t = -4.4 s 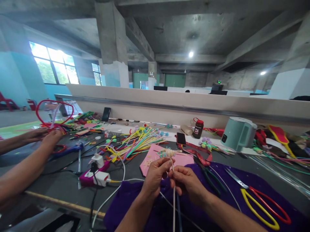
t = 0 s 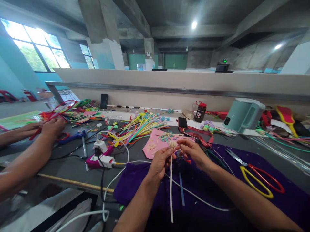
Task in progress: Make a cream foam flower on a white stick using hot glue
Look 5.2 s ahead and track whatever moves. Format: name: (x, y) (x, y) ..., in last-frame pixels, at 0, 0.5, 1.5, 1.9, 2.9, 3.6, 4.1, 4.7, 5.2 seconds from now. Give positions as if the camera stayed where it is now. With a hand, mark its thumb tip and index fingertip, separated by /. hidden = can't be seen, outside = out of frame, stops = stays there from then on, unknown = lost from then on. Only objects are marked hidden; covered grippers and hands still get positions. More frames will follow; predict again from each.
left hand: (174, 149)/(175, 155) (177, 149)/(177, 155) (178, 152)/(179, 156) (178, 152)/(178, 159) (177, 151)/(179, 154) (178, 151)/(178, 157) (178, 151)/(178, 156) (178, 152)/(179, 155) (180, 154)/(182, 158)
right hand: (180, 146)/(178, 143) (182, 144)/(178, 143) (182, 145)/(177, 140) (181, 144)/(175, 142) (218, 120)/(198, 120) unknown

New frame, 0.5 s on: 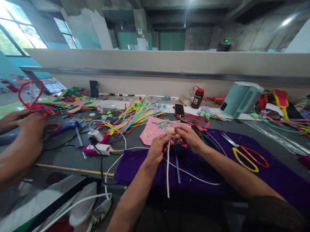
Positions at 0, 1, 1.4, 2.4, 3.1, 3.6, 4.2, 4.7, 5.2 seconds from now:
cream foam flower on white stick: (168, 160) (166, 164) (165, 164) (164, 164) (165, 162) (166, 161) (163, 165) (162, 165) (160, 165)
left hand: (172, 135)/(172, 141) (173, 138)/(174, 141) (173, 138)/(173, 144) (172, 137)/(174, 140) (174, 137)/(173, 142) (173, 137)/(173, 142) (173, 138)/(174, 140) (175, 140)/(177, 143) (176, 141)/(178, 145)
right hand: (177, 130)/(173, 129) (177, 131)/(172, 127) (176, 130)/(170, 128) (215, 103)/(193, 104) unknown

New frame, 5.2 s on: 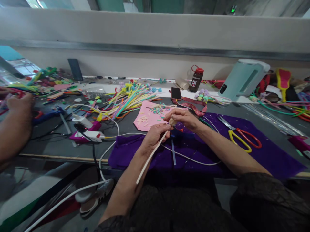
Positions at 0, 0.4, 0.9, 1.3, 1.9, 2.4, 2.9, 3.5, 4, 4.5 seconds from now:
cream foam flower on white stick: (154, 151) (154, 150) (154, 148) (155, 147) (157, 148) (158, 144) (157, 150) stops
left hand: (171, 126)/(173, 130) (171, 126)/(173, 130) (170, 124)/(172, 130) (168, 121)/(172, 127) (170, 124)/(172, 129) (169, 123)/(172, 128) (173, 126)/(168, 122) stops
right hand: (172, 117)/(167, 120) (172, 118)/(167, 120) (172, 119)/(166, 115) (171, 119)/(166, 116) (171, 122)/(166, 116) (172, 119)/(167, 112) (170, 119)/(167, 115) stops

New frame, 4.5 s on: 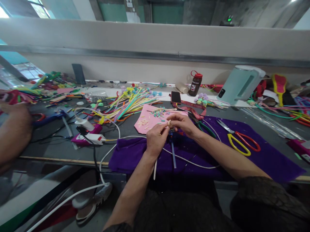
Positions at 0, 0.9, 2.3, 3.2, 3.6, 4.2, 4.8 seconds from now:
cream foam flower on white stick: (158, 152) (158, 152) (152, 149) (154, 148) (162, 148) (170, 143) (178, 145)
left hand: (169, 129)/(170, 125) (168, 128)/(171, 125) (165, 127)/(164, 128) (166, 126)/(166, 130) (169, 127)/(172, 130) (170, 129)/(172, 132) (169, 130)/(168, 125)
right hand: (170, 124)/(167, 120) (170, 124)/(168, 121) (167, 133)/(163, 120) (167, 130)/(163, 118) (170, 124)/(167, 117) (167, 124)/(166, 126) (167, 127)/(170, 133)

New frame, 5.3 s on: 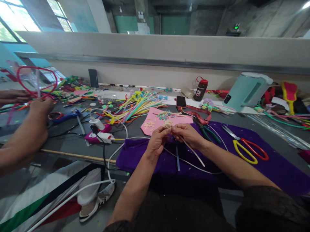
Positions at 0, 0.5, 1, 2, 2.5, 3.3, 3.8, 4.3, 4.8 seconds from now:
cream foam flower on white stick: (186, 144) (181, 143) (172, 142) (166, 144) (169, 147) (169, 153) stops
left hand: (172, 129)/(172, 127) (169, 127)/(169, 127) (161, 124)/(162, 125) (165, 125)/(167, 126) (168, 128)/(171, 128) (176, 133)/(179, 136) stops
right hand: (172, 129)/(174, 135) (170, 132)/(170, 137) (170, 142)/(172, 147) (185, 127)/(186, 132) (185, 127)/(184, 130) (184, 129)/(183, 131) (184, 130)/(183, 132) stops

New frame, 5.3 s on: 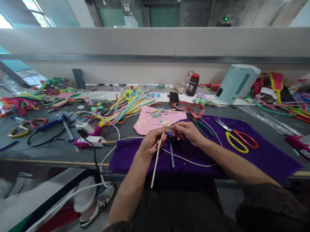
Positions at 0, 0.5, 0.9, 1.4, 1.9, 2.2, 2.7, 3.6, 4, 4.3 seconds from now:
cream foam flower on white stick: (158, 153) (163, 150) (163, 151) (160, 152) (150, 159) (151, 157) (154, 153) (153, 152) (153, 135) (153, 135)
left hand: (165, 130)/(168, 132) (170, 132)/(171, 135) (171, 132)/(172, 136) (164, 134)/(164, 136) (158, 138)/(154, 140) (159, 135)/(156, 139) (155, 133)/(153, 135) (154, 132)/(151, 135) (156, 115)/(153, 119) (158, 114)/(157, 120)
right hand: (176, 127)/(172, 130) (172, 133)/(168, 126) (173, 132)/(169, 125) (172, 138)/(168, 136) (170, 142)/(168, 141) (170, 141)/(168, 141) (175, 132)/(173, 133) (178, 130)/(177, 131) (178, 128)/(178, 130) (180, 127)/(180, 129)

